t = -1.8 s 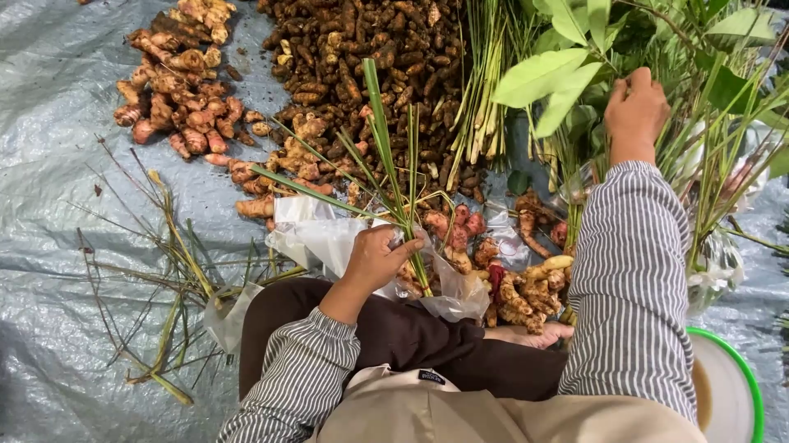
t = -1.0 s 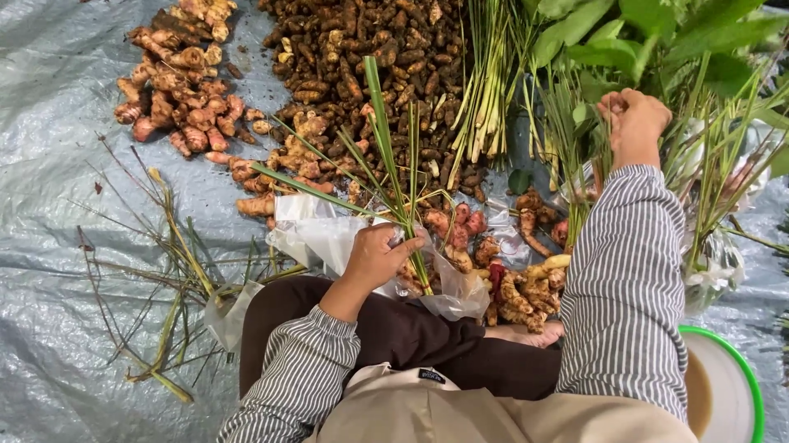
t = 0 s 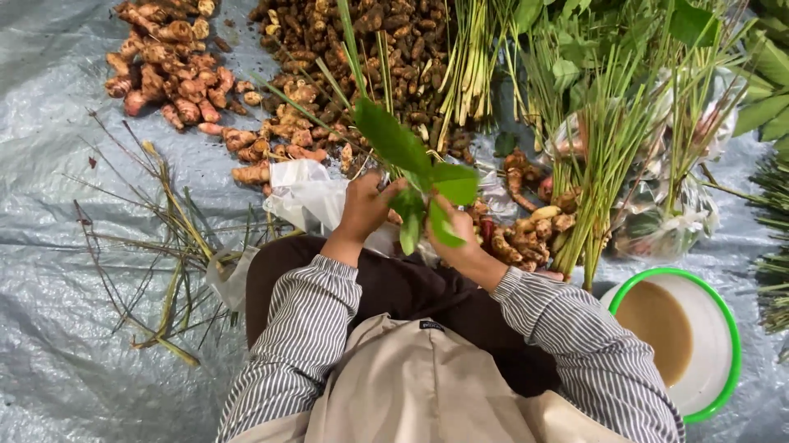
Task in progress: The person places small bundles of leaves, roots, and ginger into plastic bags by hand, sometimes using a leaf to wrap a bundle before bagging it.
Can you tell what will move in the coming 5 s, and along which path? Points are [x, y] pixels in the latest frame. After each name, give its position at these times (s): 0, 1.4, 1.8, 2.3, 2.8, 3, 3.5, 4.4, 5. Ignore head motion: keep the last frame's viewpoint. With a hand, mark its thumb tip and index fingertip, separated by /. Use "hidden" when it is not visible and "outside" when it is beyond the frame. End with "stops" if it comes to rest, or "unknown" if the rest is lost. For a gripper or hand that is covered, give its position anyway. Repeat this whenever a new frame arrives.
clear plastic bag with lemongrass and roots: [422, 240] [408, 232] [416, 238] [406, 227] [406, 224] [409, 224] [402, 220] [409, 219] [431, 222]
sprig of broad green leaves: [422, 178] [402, 195] [416, 202] [407, 172] [426, 167] [409, 172] [402, 184] [405, 195] [422, 185]
left hand: [406, 185]/[382, 201] [400, 194]/[392, 196] [394, 224]/[403, 207] [387, 186]/[388, 163] [408, 191]/[399, 185] [402, 209]/[395, 193] [391, 173]/[384, 169] [391, 175]/[372, 167] [426, 193]/[399, 188]
right hand: [428, 217]/[433, 193] [424, 222]/[422, 203] [432, 211]/[437, 191] [430, 207]/[426, 178] [415, 196]/[427, 211] [425, 203]/[426, 185] [421, 218]/[419, 179] [436, 244]/[439, 216] [431, 189]/[447, 150]

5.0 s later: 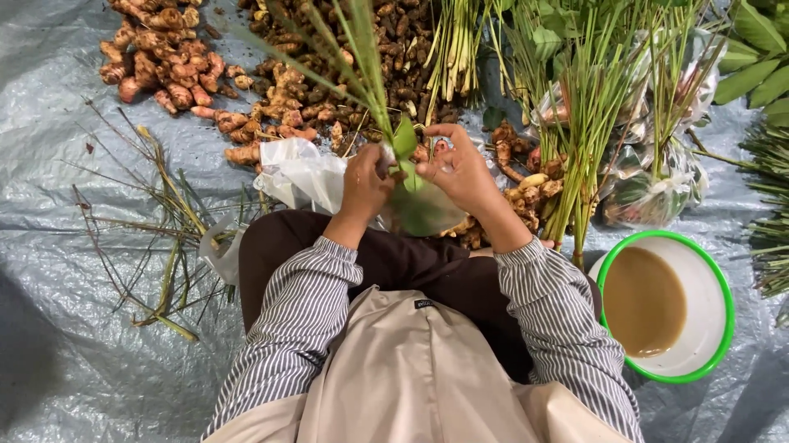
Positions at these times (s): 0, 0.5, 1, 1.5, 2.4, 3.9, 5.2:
clear plastic bag with lemongrass and roots: [419, 203] [415, 205] [411, 212] [433, 190] [449, 187] [437, 197] [433, 191]
sprig of broad green leaves: [408, 166] [410, 195] [417, 190] [425, 184] [449, 187] hidden [431, 179]
left hand: [414, 174]/[386, 170] [399, 169]/[390, 165] [415, 181]/[421, 178] [406, 157]/[421, 135] [440, 156]/[437, 147] [424, 143]/[428, 156] [430, 160]/[420, 158]
right hand: [416, 169]/[431, 128] [404, 167]/[405, 170] [408, 186]/[415, 185] [444, 155]/[452, 104] [484, 123]/[477, 133] [434, 158]/[438, 159] [434, 171]/[437, 167]

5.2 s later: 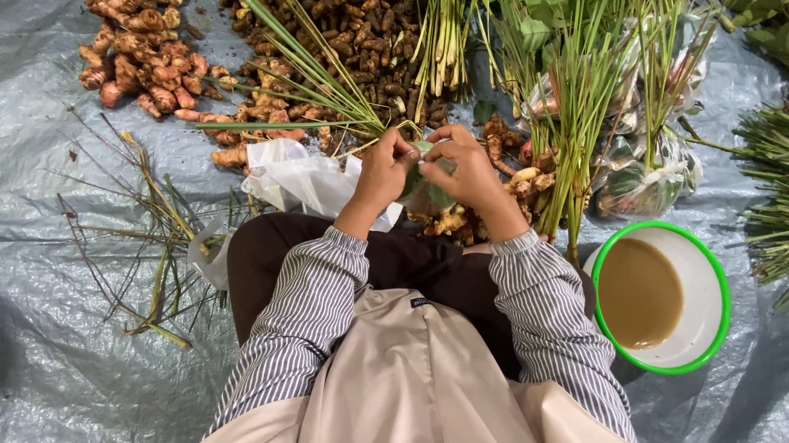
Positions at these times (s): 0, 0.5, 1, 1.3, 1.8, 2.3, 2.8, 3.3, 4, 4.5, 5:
sprig of broad green leaves: [422, 175] [418, 167] [421, 169] [423, 172] [425, 177] hidden hidden hidden [428, 190] [430, 187] [430, 180]
left hand: [420, 156]/[410, 155] [400, 141]/[391, 145] [384, 141]/[383, 148] [409, 150]/[407, 157] [413, 158]/[420, 156] [415, 165]/[408, 120] [418, 167]/[404, 112] [417, 162]/[415, 133] [423, 162]/[425, 157] [423, 161]/[415, 166] [418, 161]/[408, 167]
right hand: [425, 166]/[427, 163] [428, 160]/[444, 166] [440, 162]/[454, 162] [440, 160]/[448, 157] [432, 159]/[437, 154] [417, 162]/[423, 165] [416, 165]/[420, 168] [421, 158]/[434, 152] [430, 169]/[424, 168] [422, 163]/[423, 155] [434, 157]/[440, 143]

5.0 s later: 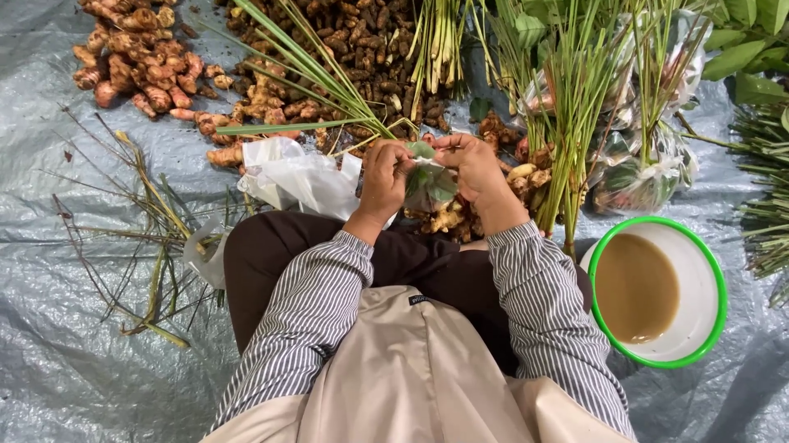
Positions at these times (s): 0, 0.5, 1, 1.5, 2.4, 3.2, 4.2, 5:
clear plastic bag with lemongrass and roots: [429, 185] [430, 177] [423, 170] [466, 161] [635, 179] [638, 170] [611, 170] [611, 170]
sprig of broad green leaves: [429, 178] [429, 169] [418, 161] [463, 143] [636, 164] [634, 160] hidden hidden
left hand: [417, 159]/[407, 165] [430, 156]/[403, 128] [429, 169]/[403, 121] [434, 179]/[402, 117] [422, 174]/[405, 126] [389, 167]/[388, 150] [357, 159]/[360, 151] [364, 164]/[369, 157]
right hand: [433, 156]/[438, 141] [450, 140]/[449, 130] [423, 204]/[427, 135] [477, 163]/[479, 145] [665, 176]/[680, 158] [660, 189]/[715, 138] [456, 154]/[456, 147] [461, 149]/[458, 145]

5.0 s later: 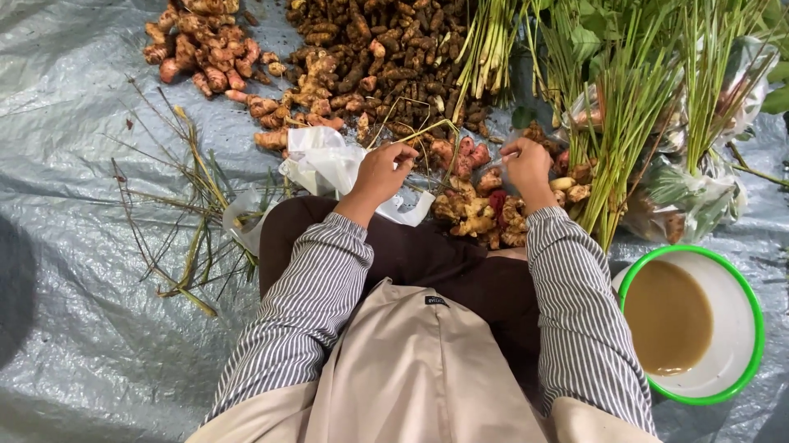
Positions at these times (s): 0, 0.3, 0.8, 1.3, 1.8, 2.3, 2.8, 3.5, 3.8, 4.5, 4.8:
clear plastic bag: [496, 164] [508, 164] [531, 135] [445, 146] [451, 154] [431, 127] [444, 126] [453, 124] [456, 113] [451, 143] [437, 150]
left hand: [409, 164]/[414, 158] [412, 166]/[416, 160] [419, 164]/[420, 160] [450, 184]/[446, 156] [427, 153]/[420, 158] [451, 163]/[423, 160] [393, 134]/[393, 126] [429, 150]/[427, 145] [441, 158]/[469, 148] [412, 159]/[434, 165] [403, 150]/[420, 147]
right hand: [505, 158]/[503, 153] [518, 146]/[515, 141] [547, 113]/[548, 98] [455, 152]/[457, 116] [480, 146]/[489, 128] [446, 155]/[459, 139] [498, 135]/[502, 131] [436, 155]/[457, 157] [416, 191]/[457, 155] [465, 154]/[470, 150] [464, 156]/[459, 134]

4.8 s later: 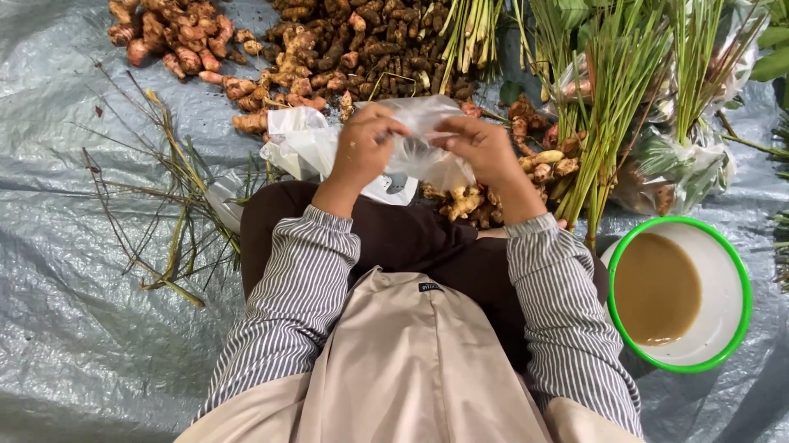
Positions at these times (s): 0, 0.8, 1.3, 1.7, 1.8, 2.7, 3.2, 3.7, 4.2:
clear plastic bag: [425, 138] [369, 86] [391, 96] [412, 117] [413, 118] [416, 159] [427, 164] stops
yellowish ginger piece: [461, 201] [450, 168] [448, 166] [530, 98] [532, 98] [412, 178] [420, 167] stops
left hand: [389, 138]/[407, 136] [336, 108]/[333, 79] [356, 117]/[355, 87] [386, 128]/[392, 99] [385, 128]/[390, 99] [398, 143]/[403, 113] [400, 145]/[407, 113] [398, 145]/[406, 112] [395, 144]/[401, 108]
right hand: [453, 143]/[447, 120] [459, 185]/[462, 183] [452, 177]/[461, 164] [535, 100]/[545, 106] [529, 103]/[551, 102] [412, 186]/[404, 171] [481, 129]/[472, 110] [590, 128]/[599, 118] [547, 146]/[574, 141]

